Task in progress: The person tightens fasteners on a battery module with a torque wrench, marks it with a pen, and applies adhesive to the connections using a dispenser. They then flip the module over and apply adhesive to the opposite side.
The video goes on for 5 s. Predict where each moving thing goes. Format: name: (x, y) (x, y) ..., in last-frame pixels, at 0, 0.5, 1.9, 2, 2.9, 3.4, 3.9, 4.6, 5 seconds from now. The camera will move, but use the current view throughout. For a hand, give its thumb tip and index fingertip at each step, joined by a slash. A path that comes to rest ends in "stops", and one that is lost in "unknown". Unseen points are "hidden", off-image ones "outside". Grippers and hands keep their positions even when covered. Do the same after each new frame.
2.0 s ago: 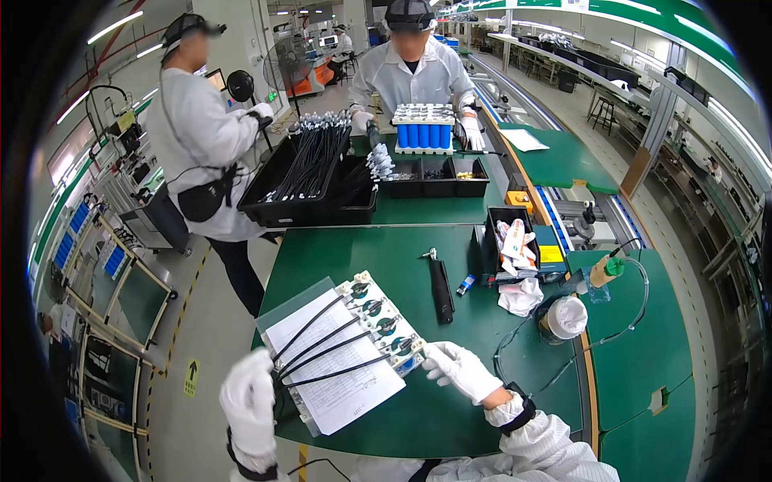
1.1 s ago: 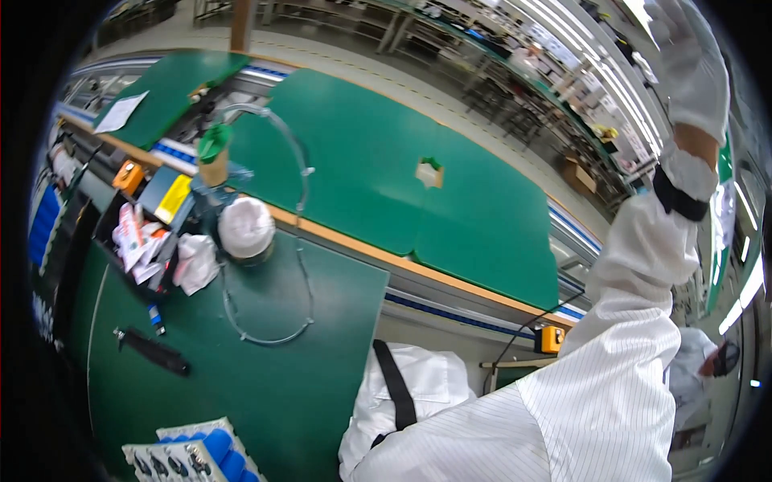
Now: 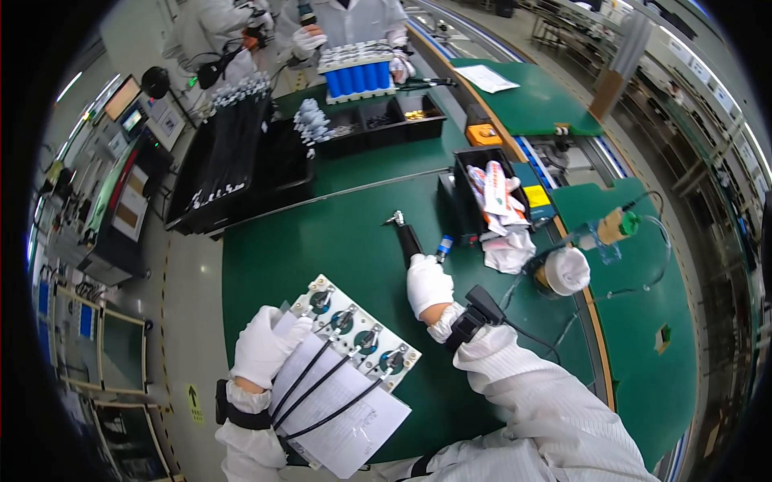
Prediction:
black torque wrench: (411, 246) (433, 238) (458, 298) (457, 296) (497, 330) (497, 350) (488, 333) (479, 245) (431, 246)
left hand: (308, 324)/(280, 321) (317, 304)/(298, 305) (389, 314)/(359, 319) (389, 315)/(360, 319) (388, 313)/(362, 314) (388, 313)/(360, 311) unknown
right hand: (419, 270)/(421, 267) (435, 277)/(435, 265) (493, 296)/(502, 290) (491, 295)/(501, 288) (524, 315)/(524, 310) (530, 345)/(532, 339) (522, 307)/(524, 305) (471, 284)/(481, 268) (422, 263)/(436, 241)

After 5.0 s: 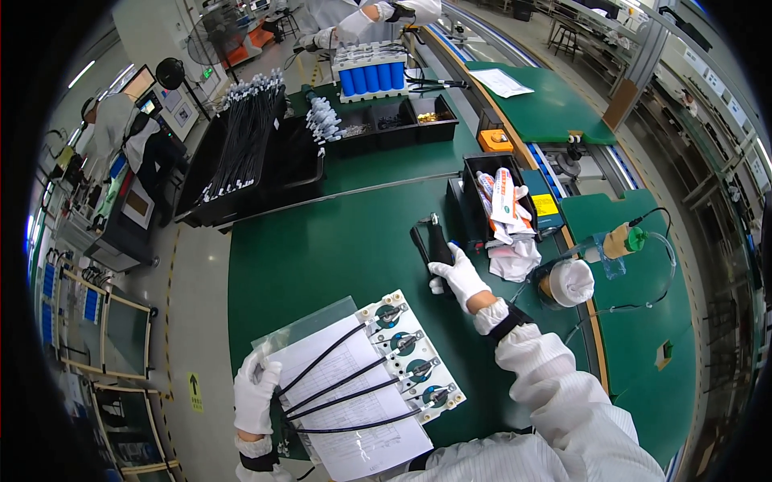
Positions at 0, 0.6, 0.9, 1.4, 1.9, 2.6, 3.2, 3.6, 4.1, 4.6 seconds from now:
black marker pen: (421, 249) (421, 249) (427, 229) (427, 263) (436, 251) (391, 250) (367, 282) (427, 358) (427, 318) (426, 309)
black pen cap: hidden hidden hidden hidden hidden hidden (343, 290) (361, 326) (324, 344) (330, 340)
paper form in clear plastic sleeve: (341, 393) (278, 230) (297, 238) (315, 241) (368, 252) stops
left hand: (277, 367)/(272, 355) (217, 240)/(220, 236) (251, 250)/(250, 245) (272, 262)/(294, 262) (311, 256)/(301, 243) (352, 276)/(353, 240) (355, 281)/(335, 283) (359, 308)/(350, 316) (341, 321)/(326, 335) (347, 322)/(329, 330)
right hand: (429, 266)/(445, 244) (451, 274)/(455, 253) (430, 257)/(429, 244) (423, 282)/(430, 275) (421, 264)/(421, 270) (394, 268)/(393, 271) (375, 321)/(359, 284) (401, 357)/(402, 364) (381, 303)/(390, 315) (391, 302)/(403, 319)

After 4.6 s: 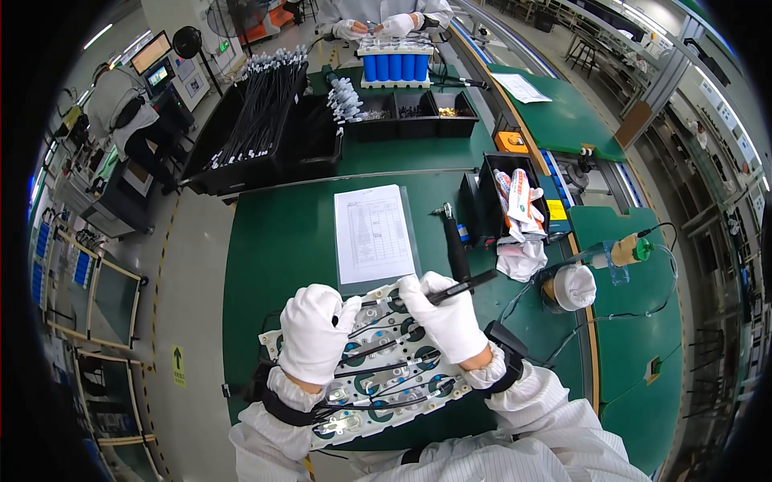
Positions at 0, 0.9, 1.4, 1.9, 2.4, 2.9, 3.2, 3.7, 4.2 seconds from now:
black marker pen: (451, 292) (476, 354) (495, 372) (504, 380) (509, 359) (510, 349) (492, 329) (490, 329) (477, 304)
black pen cap: (334, 321) (329, 321) (327, 321) (323, 320) (315, 320) (309, 320) stops
left hand: (354, 304)/(335, 311) (345, 302)/(326, 318) (343, 301)/(323, 321) (341, 299)/(321, 317) (335, 300)/(315, 316) (330, 298)/(311, 314) (328, 298)/(310, 316) stops
right hand: (403, 287)/(412, 305) (424, 344)/(441, 357) (436, 364)/(455, 378) (453, 373)/(467, 389) (465, 353)/(473, 367) (473, 339)/(474, 354) (450, 321)/(455, 336) (449, 320)/(455, 335) (436, 294)/(440, 310)

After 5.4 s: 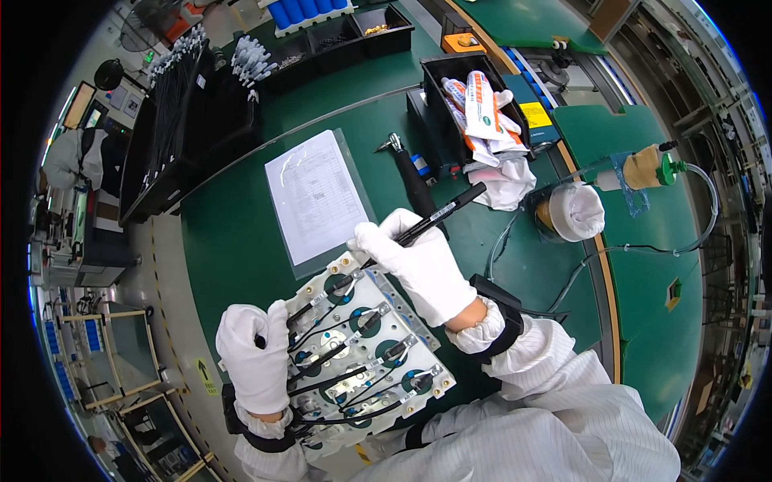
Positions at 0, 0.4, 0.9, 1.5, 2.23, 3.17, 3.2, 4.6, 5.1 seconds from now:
black marker pen: (427, 223) (434, 220) (296, 287) (269, 348) (366, 214) stops
black pen cap: (261, 341) (265, 339) (276, 329) (261, 349) hidden hidden hidden hidden hidden
small blue stamp: (422, 167) (422, 167) (422, 167) (422, 167) (416, 163) (328, 183) (328, 186) (420, 162) (420, 162)
left hand: (278, 309)/(261, 336) (283, 308)/(266, 334) (306, 304)/(278, 313) (283, 313)/(260, 312) (307, 313)/(286, 312) (321, 316)/(294, 315) (322, 316)/(296, 313) (316, 309)/(288, 313) (253, 361)/(243, 351)
right hand: (358, 232)/(372, 250) (367, 227)/(382, 245) (238, 327)/(265, 326) (254, 348)/(280, 354) (423, 186)/(424, 178) (336, 190)/(322, 182) (336, 190)/(322, 183) (426, 199)/(420, 190) (405, 232)/(423, 192)

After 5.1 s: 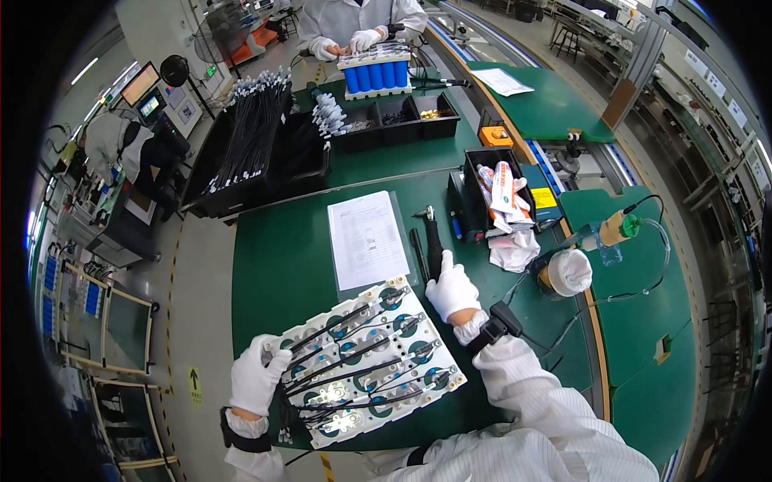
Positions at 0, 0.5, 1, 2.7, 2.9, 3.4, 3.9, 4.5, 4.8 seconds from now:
white battery module with blue cells and black cables: (364, 364) (355, 361) (374, 366) (395, 355) stops
left hand: (290, 352)/(277, 346) (239, 387)/(234, 378) (290, 364)/(289, 368) (336, 403)/(326, 397) (372, 423)/(362, 420) (360, 414)/(354, 418) (388, 429)/(379, 431) (390, 426)/(384, 431) (386, 429)/(377, 431)
right hand: (432, 282)/(450, 253) (469, 340)/(462, 345) (451, 357)/(447, 377) (354, 385)/(354, 379) (387, 404)/(381, 390) (390, 399)/(386, 393) (400, 401)/(403, 393) (417, 409)/(416, 407) (411, 423)/(409, 407)

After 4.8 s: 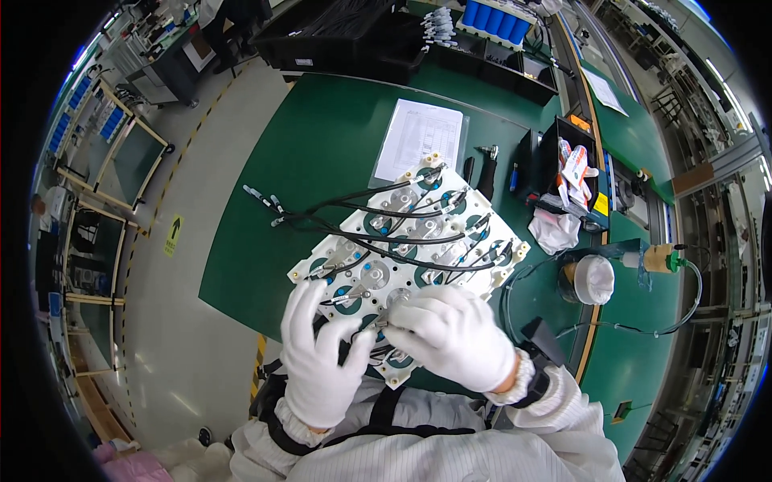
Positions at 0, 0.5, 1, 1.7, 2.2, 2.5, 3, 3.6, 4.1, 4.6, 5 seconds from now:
tan glue dispenser with green cap: (659, 258) (659, 258) (659, 258) (661, 250) (628, 386) (465, 385) (376, 360) (374, 359) (380, 363) (423, 382) (419, 384)
left hand: (357, 338)/(349, 335) (374, 361)/(368, 360) (390, 366)/(381, 363) (387, 348)/(363, 352) (327, 291)/(312, 275) (332, 276)/(323, 278) (318, 267)/(326, 271) (319, 268)/(328, 272) (317, 267)/(323, 276) (308, 281)/(298, 264) (374, 363)/(356, 351)
right hand: (391, 342)/(401, 321) (407, 371)/(398, 345) (413, 369)/(412, 359) (645, 239)/(647, 230) (582, 372)/(629, 351) (393, 365)/(456, 351) (345, 350)/(344, 341) (350, 349)/(335, 334) (352, 350)/(339, 333) (373, 375)/(394, 357) (373, 379)/(388, 363)

